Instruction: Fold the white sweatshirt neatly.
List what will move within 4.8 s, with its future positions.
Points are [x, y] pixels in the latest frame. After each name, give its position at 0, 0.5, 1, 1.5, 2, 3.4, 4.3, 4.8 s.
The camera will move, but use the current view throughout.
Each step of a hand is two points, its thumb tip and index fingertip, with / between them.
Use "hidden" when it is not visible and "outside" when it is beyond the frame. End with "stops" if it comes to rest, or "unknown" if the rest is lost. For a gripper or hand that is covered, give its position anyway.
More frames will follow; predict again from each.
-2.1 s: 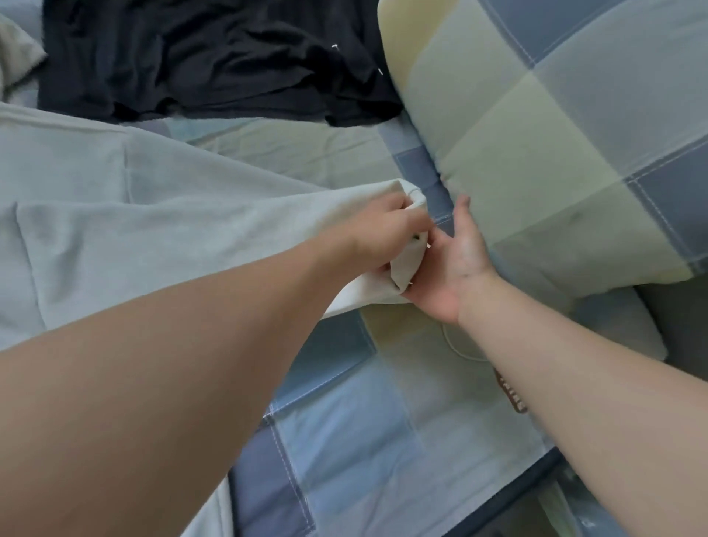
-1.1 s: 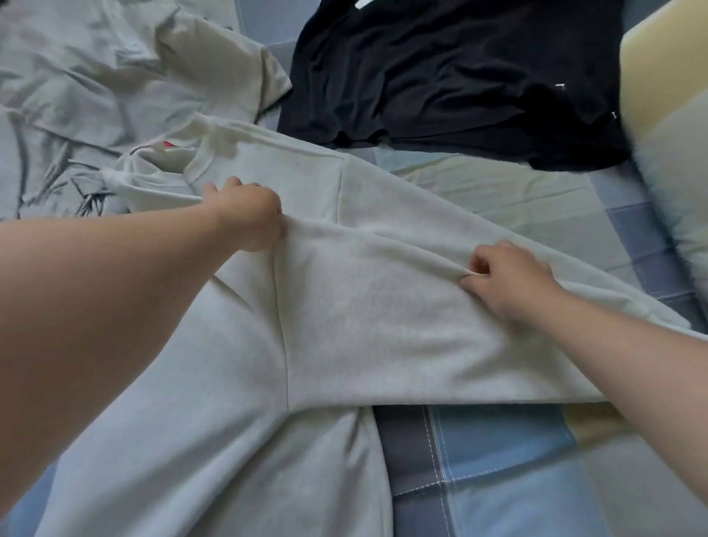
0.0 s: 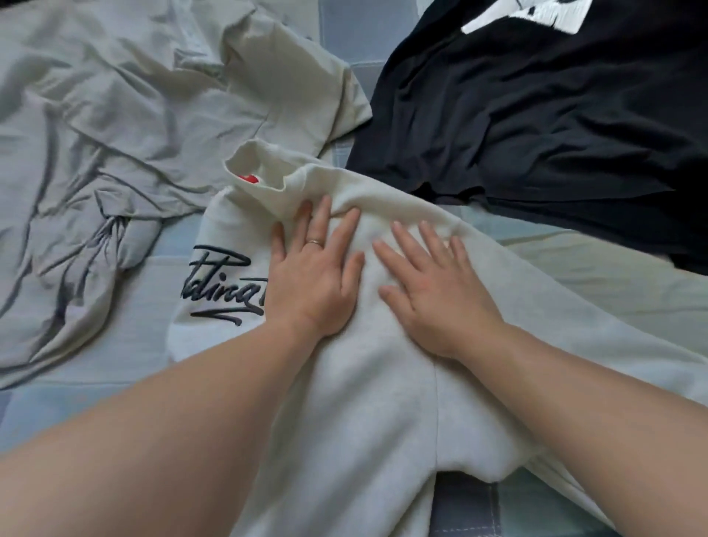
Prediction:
white sweatshirt: [365, 387] [312, 347] [292, 363] [316, 495] outside hidden hidden hidden
left hand: [357, 251]/[350, 210] [340, 227]/[340, 189] [306, 196]/[304, 157] [320, 420]/[315, 352] outside outside outside outside
right hand: [385, 280]/[380, 233] [393, 218]/[420, 175] [384, 217]/[416, 177] [474, 405]/[500, 352] outside outside outside outside

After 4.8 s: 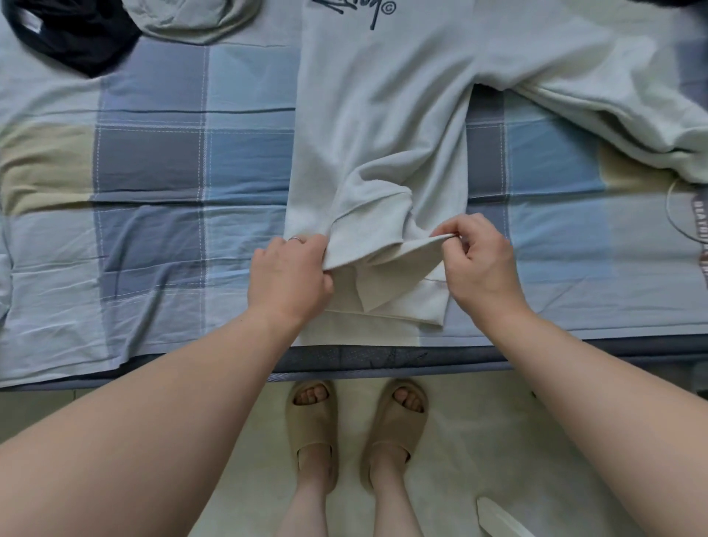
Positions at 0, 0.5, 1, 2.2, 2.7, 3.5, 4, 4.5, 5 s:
white sweatshirt: [393, 100] [395, 97] [387, 92] [374, 68] [398, 102] [385, 118] [379, 103] [386, 98] [395, 89]
left hand: [317, 266]/[313, 255] [294, 237]/[305, 228] [321, 244]/[312, 240] [340, 207]/[354, 210] [396, 284]/[398, 268] [309, 269]/[289, 274] [296, 261]/[284, 229] [412, 196]/[412, 162] [498, 143]/[490, 81]
right hand: [452, 242]/[430, 243] [362, 289]/[346, 283] [377, 296]/[350, 259] [413, 178]/[375, 202] [457, 267]/[456, 265] [439, 277]/[447, 279] [463, 265]/[491, 251] [443, 131]/[444, 84] [590, 132]/[583, 122]

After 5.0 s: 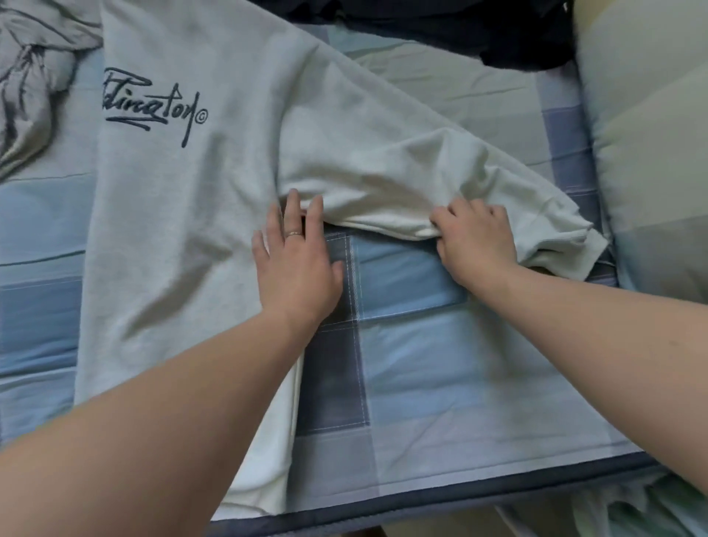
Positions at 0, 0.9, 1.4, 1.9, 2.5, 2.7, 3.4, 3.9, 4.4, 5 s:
white sweatshirt: [205, 221] [254, 158] [269, 96] [284, 107] [330, 94] [342, 90] [377, 131] [376, 137] [374, 149] [326, 145]
left hand: [338, 263]/[314, 200] [422, 148]/[403, 161] [408, 104]/[402, 107] [424, 136]/[436, 111] [492, 152]/[492, 145] [494, 116]/[504, 114] [535, 239]/[557, 190] [526, 251]/[537, 174] [505, 282]/[536, 215] [518, 216]/[555, 199]
right hand: [446, 235]/[440, 221] [499, 149]/[498, 148] [466, 162]/[486, 159] [529, 176]/[531, 179] [549, 207]/[552, 196] [597, 178]/[603, 181] [651, 201]/[653, 160] [549, 231]/[586, 199] [536, 261]/[560, 227] [626, 232]/[554, 239]

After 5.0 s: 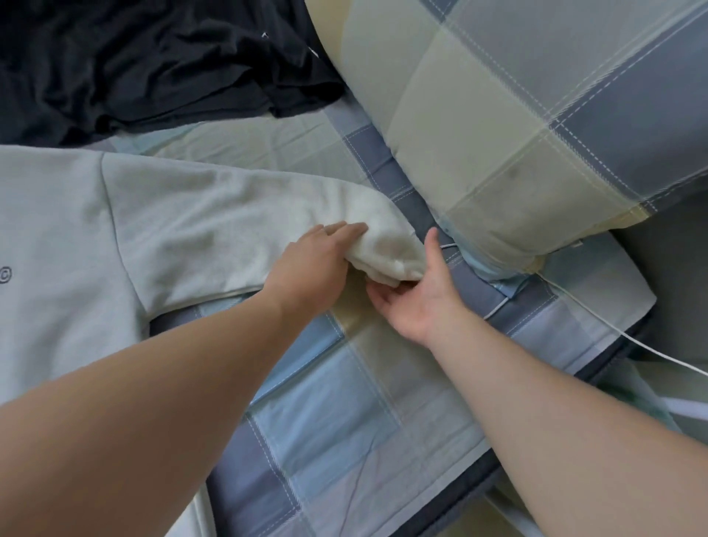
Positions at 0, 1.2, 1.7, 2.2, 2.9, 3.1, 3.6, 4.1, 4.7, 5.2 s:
white sweatshirt: [100, 271] outside outside outside [15, 363] [7, 368] [34, 387] [0, 487] outside hidden
left hand: [334, 248]/[362, 218] outside outside outside outside outside outside outside outside unknown
right hand: [425, 224]/[384, 249] outside outside outside/[29, 239] [21, 346]/[10, 296] [20, 344]/[12, 294] [16, 343]/[14, 293] outside/[118, 495] outside outside

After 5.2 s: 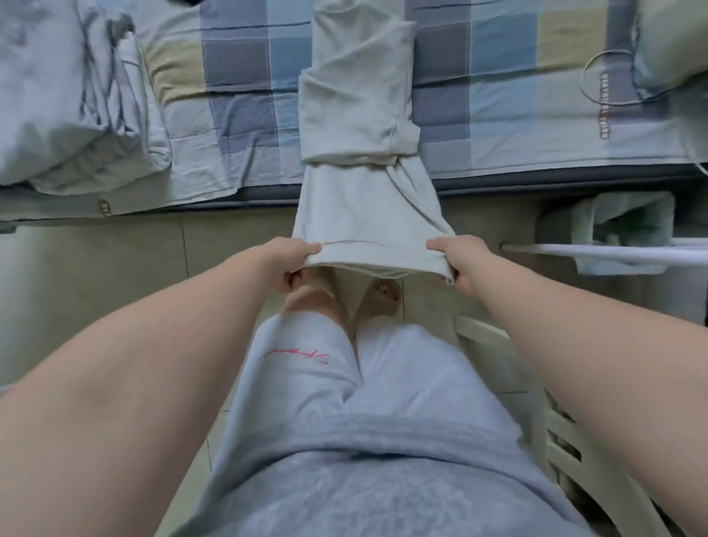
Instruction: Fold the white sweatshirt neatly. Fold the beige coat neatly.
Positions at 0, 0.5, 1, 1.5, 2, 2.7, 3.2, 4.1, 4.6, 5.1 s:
white sweatshirt: [363, 144] [377, 118] [377, 139] [372, 146] [327, 83] [125, 109] [137, 129] [23, 109] stops
left hand: [320, 250]/[311, 258] [290, 42]/[290, 29] [319, 25]/[309, 21] [334, 77]/[320, 86] outside outside outside outside outside outside
right hand: [423, 246]/[431, 248] [424, 26]/[427, 29] [401, 31]/[425, 31] [390, 81]/[397, 81] outside outside outside outside outside outside

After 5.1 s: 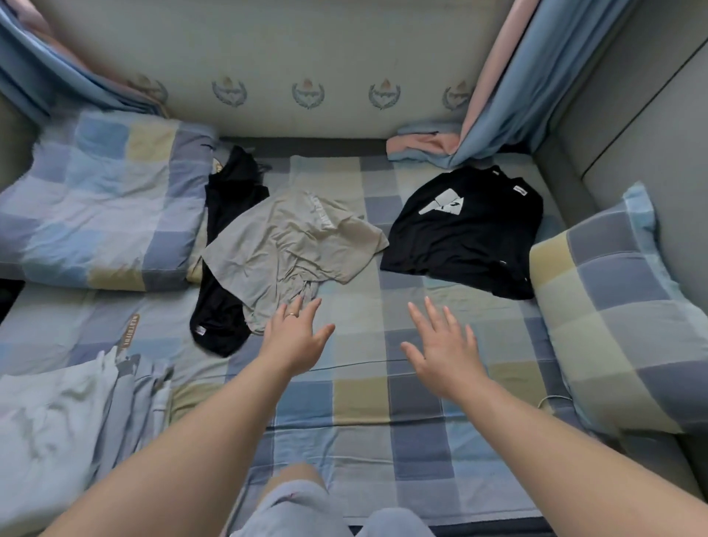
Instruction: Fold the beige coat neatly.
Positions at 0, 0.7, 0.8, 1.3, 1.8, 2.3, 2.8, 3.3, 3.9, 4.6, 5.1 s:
beige shirt: [290, 249] [290, 249] [290, 249] [294, 252] [289, 248] [307, 291] [279, 284] [232, 195] [362, 175] [531, 314] [451, 316]
left hand: [330, 321]/[316, 296] [264, 309]/[261, 282] [267, 310]/[266, 283] [266, 292]/[265, 296] [282, 280]/[287, 279] [261, 137]/[266, 157] outside unknown
right hand: [404, 339]/[412, 299] [297, 319]/[302, 295] [291, 321]/[294, 295] [293, 303]/[289, 301] [314, 256]/[314, 269] [393, 147]/[384, 178] [186, 44]/[192, 23] outside outside outside [600, 256]/[587, 263]

